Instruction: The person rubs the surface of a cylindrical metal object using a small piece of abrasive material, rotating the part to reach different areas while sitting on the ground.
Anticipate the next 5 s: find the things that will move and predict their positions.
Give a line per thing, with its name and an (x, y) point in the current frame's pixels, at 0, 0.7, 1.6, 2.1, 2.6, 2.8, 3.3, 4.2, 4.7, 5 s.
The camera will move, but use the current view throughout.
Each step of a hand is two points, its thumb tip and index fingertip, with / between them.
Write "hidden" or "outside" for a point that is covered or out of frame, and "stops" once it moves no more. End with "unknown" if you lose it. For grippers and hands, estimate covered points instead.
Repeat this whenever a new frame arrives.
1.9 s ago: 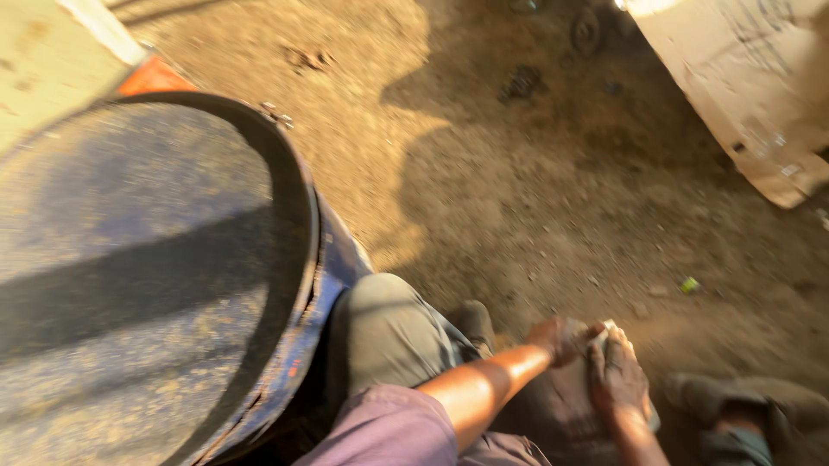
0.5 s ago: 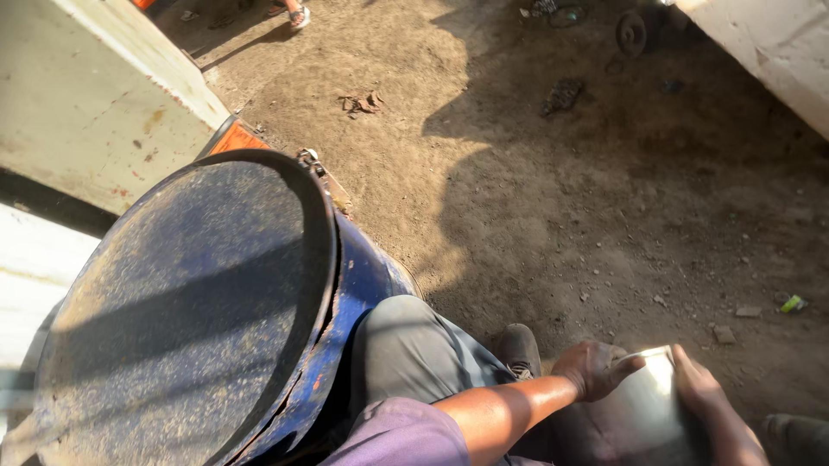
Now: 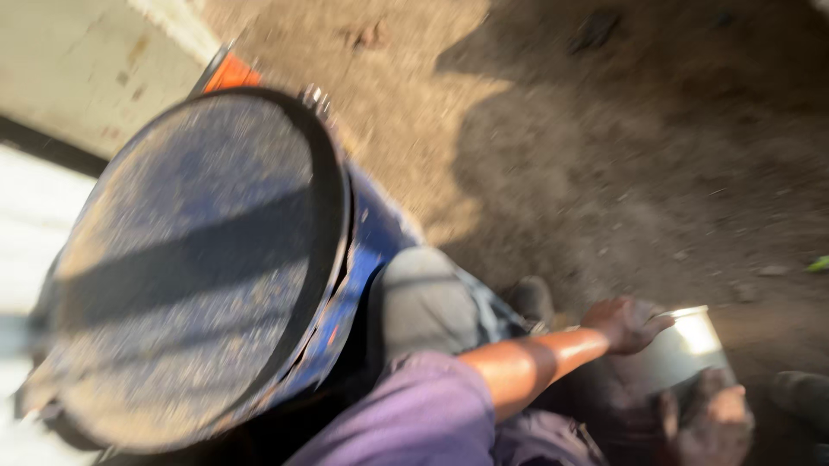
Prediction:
cylindrical metal pot: (654, 373) (680, 387) (657, 370) (673, 383) (674, 374) (660, 367) (666, 373) (663, 375) (670, 382) (679, 379)
small dark piece of sandpaper: (686, 395) (680, 401) (702, 407) (713, 409) (671, 395) hidden hidden hidden hidden hidden
left hand: (678, 316)/(667, 320) (692, 328)/(679, 336) (678, 318)/(662, 325) (687, 323)/(669, 332) (685, 320)/(663, 323) (683, 319)/(667, 327) (685, 317)/(672, 324) (689, 317)/(673, 328) (687, 326)/(674, 333) (683, 323)/(686, 321)
right hand: (666, 396)/(711, 372) (649, 397)/(704, 383) (706, 361)/(740, 358) (703, 399)/(737, 397) (649, 387)/(689, 374) (712, 363)/(730, 365) (708, 384)/(729, 375) (701, 389)/(740, 381) (742, 375)/(743, 375) (638, 416)/(701, 403)

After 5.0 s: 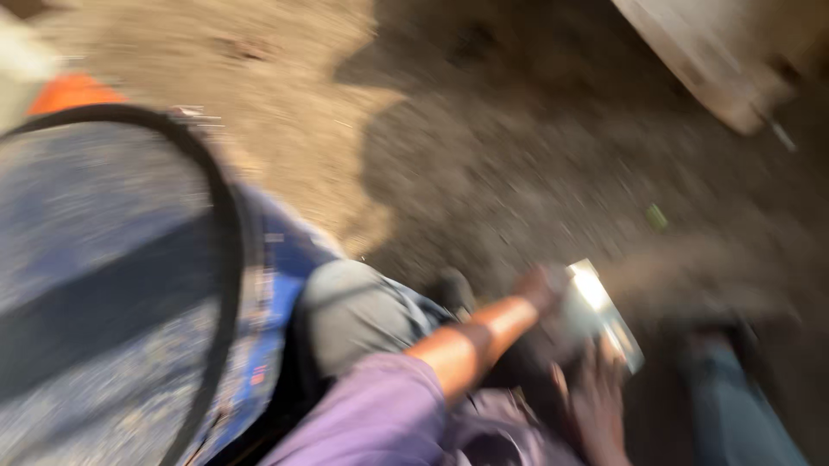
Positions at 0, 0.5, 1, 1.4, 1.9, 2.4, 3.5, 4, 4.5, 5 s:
cylindrical metal pot: (576, 330) (562, 313) (551, 313) (568, 332) (577, 334) (588, 341) (570, 332) (570, 311) (569, 321) (561, 317)
small dark piece of sandpaper: hidden (578, 336) (590, 338) (599, 340) (610, 341) hidden (579, 366) (598, 347) (609, 342) (582, 340)
left hand: (566, 282)/(568, 279) (567, 272)/(553, 285) (564, 273)/(552, 283) (572, 284)/(564, 279) (580, 282)/(569, 291) (573, 290)/(574, 288) (577, 288)/(564, 294) (586, 266)/(573, 266) (581, 277)/(568, 276) (571, 270)/(556, 277)
right hand: (554, 373)/(594, 343) (560, 360)/(585, 330) (610, 329)/(620, 318) (604, 328)/(623, 311) (596, 358)/(623, 330) (563, 384)/(594, 351) (551, 381)/(586, 351) (579, 356)/(597, 340) (582, 364)/(601, 341) (561, 363)/(587, 334)

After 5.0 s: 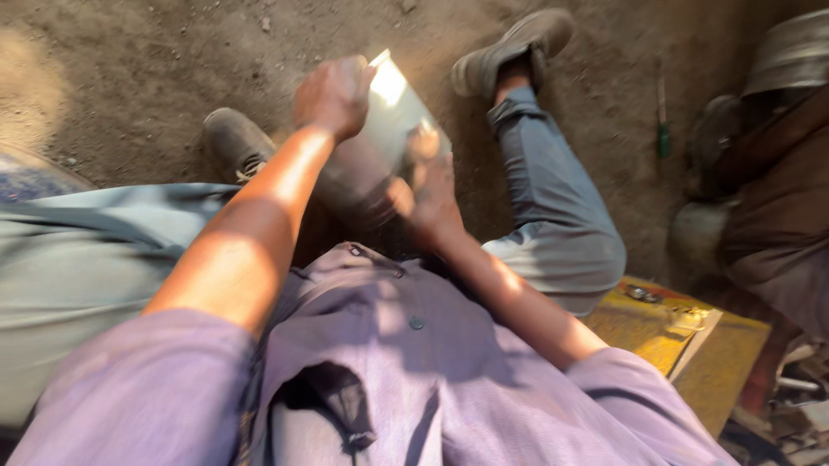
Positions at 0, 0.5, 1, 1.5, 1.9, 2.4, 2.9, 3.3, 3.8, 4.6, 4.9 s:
cylindrical metal pot: (380, 136) (370, 150) (376, 150) (375, 158) (371, 164) (369, 167) (371, 159) (369, 163) (380, 155) (386, 151) (378, 149)
small dark piece of sandpaper: (411, 155) (407, 137) (403, 117) (399, 95) (392, 114) (396, 103) (370, 119) (385, 118) hidden hidden (385, 110)
left hand: (371, 67)/(357, 83) (370, 54)/(364, 87) (367, 50)/(354, 94) (368, 63)/(356, 100) (368, 62)/(356, 101) (367, 65)/(354, 108) (360, 57)/(351, 100) (369, 60)/(354, 100) (374, 64)/(355, 99) (329, 86)/(324, 110) (329, 87)/(330, 112)
right hand: (396, 191)/(413, 146) (406, 115)/(401, 106) (397, 79)/(399, 55) (387, 107)/(387, 74) (380, 123)/(386, 84) (384, 107)/(380, 83) (369, 121)/(361, 91) (381, 113)/(377, 98) (381, 146)/(365, 126) (394, 135)/(390, 115) (385, 106)/(374, 95)

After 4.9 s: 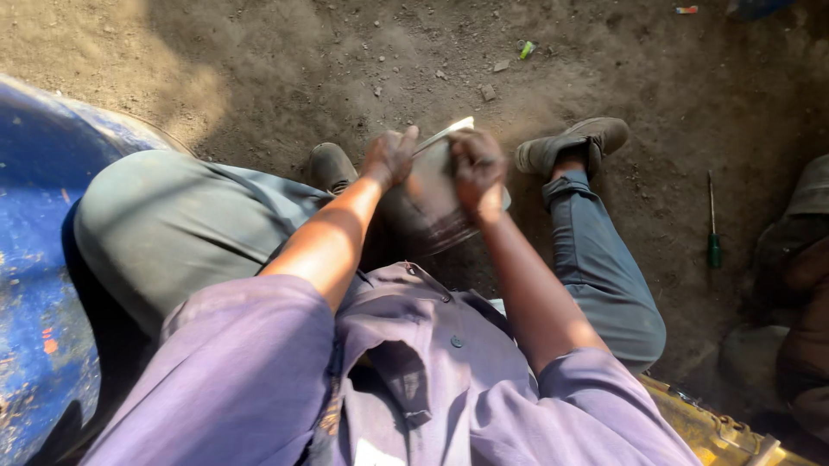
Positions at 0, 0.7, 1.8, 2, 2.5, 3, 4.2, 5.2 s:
cylindrical metal pot: (440, 185) (442, 181) (443, 176) (459, 162) (444, 173) (472, 159) (454, 154) (439, 170)
small dark piece of sandpaper: (459, 150) (477, 149) (464, 151) (464, 151) (465, 152) (449, 185) (440, 175) (469, 131)
left hand: (414, 127)/(407, 148) (412, 124)/(407, 148) (432, 117)/(426, 147) (434, 125)/(416, 154) (440, 118)/(418, 157) (452, 125)/(433, 149) (431, 106)/(410, 141) (424, 114)/(412, 150)
right hand: (460, 147)/(453, 136) (479, 131)/(480, 126) (462, 157)/(466, 130) (495, 117)/(497, 97) (460, 163)/(471, 140) (436, 221)/(439, 182) (424, 218)/(437, 179) (467, 123)/(472, 100)

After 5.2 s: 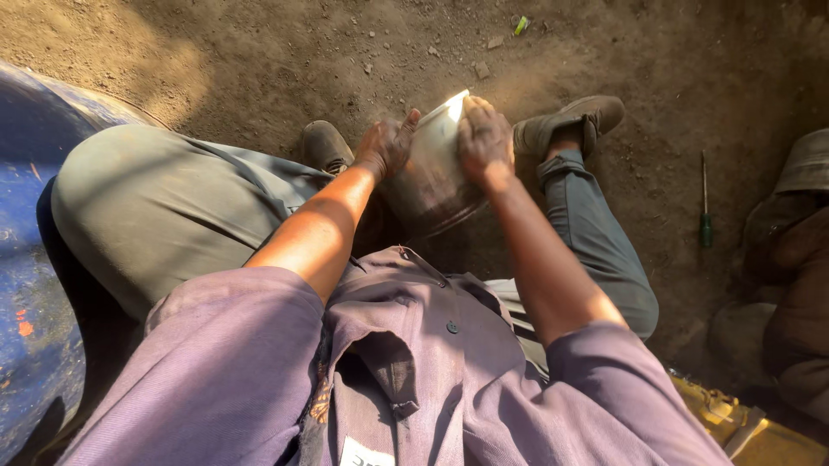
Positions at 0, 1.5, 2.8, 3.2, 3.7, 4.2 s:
cylindrical metal pot: (434, 166) (448, 155) (442, 149) stops
small dark piece of sandpaper: (465, 126) (420, 174) (458, 174) (451, 168) (443, 161) (443, 158)
left hand: (418, 108)/(405, 144) (427, 102)/(408, 141) (433, 100)/(426, 142) (433, 103)/(429, 117) (429, 98)/(430, 132) (431, 100)/(426, 123)
right hand: (463, 117)/(468, 93) (417, 206)/(414, 170) (443, 201)/(448, 166) (441, 188)/(441, 151) (419, 185)/(425, 146) (419, 180)/(428, 141)

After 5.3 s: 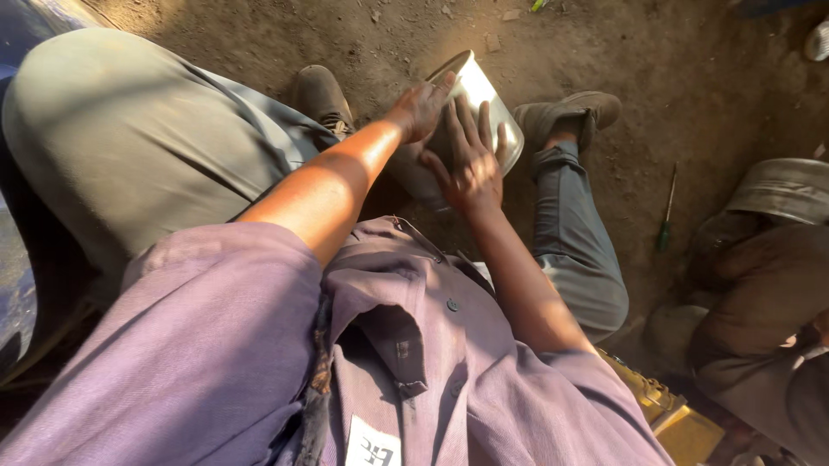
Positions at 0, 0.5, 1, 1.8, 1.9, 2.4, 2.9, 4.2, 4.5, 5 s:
cylindrical metal pot: (460, 127) (461, 128) (459, 122) (456, 128) (463, 128) (458, 128) (460, 131) (468, 104) (454, 117) (453, 128)
small dark piece of sandpaper: (461, 129) (461, 118) (470, 142) (481, 173) (472, 177) hidden hidden hidden hidden hidden
left hand: (448, 74)/(435, 94) (448, 77)/(436, 91) (456, 72)/(445, 77) (459, 76)/(445, 82) (458, 76)/(446, 80) (459, 81)/(443, 91) (456, 79)/(428, 102) (465, 54)/(433, 76) (450, 74)/(424, 90) (453, 77)/(420, 104)
right hand: (420, 156)/(452, 104) (418, 145)/(460, 93) (511, 114)/(517, 103) (485, 159)/(506, 135) (455, 189)/(493, 161) (470, 178)/(510, 152) (513, 141)/(514, 136) (499, 113)/(526, 97) (492, 115)/(517, 97) (510, 116)/(501, 120)

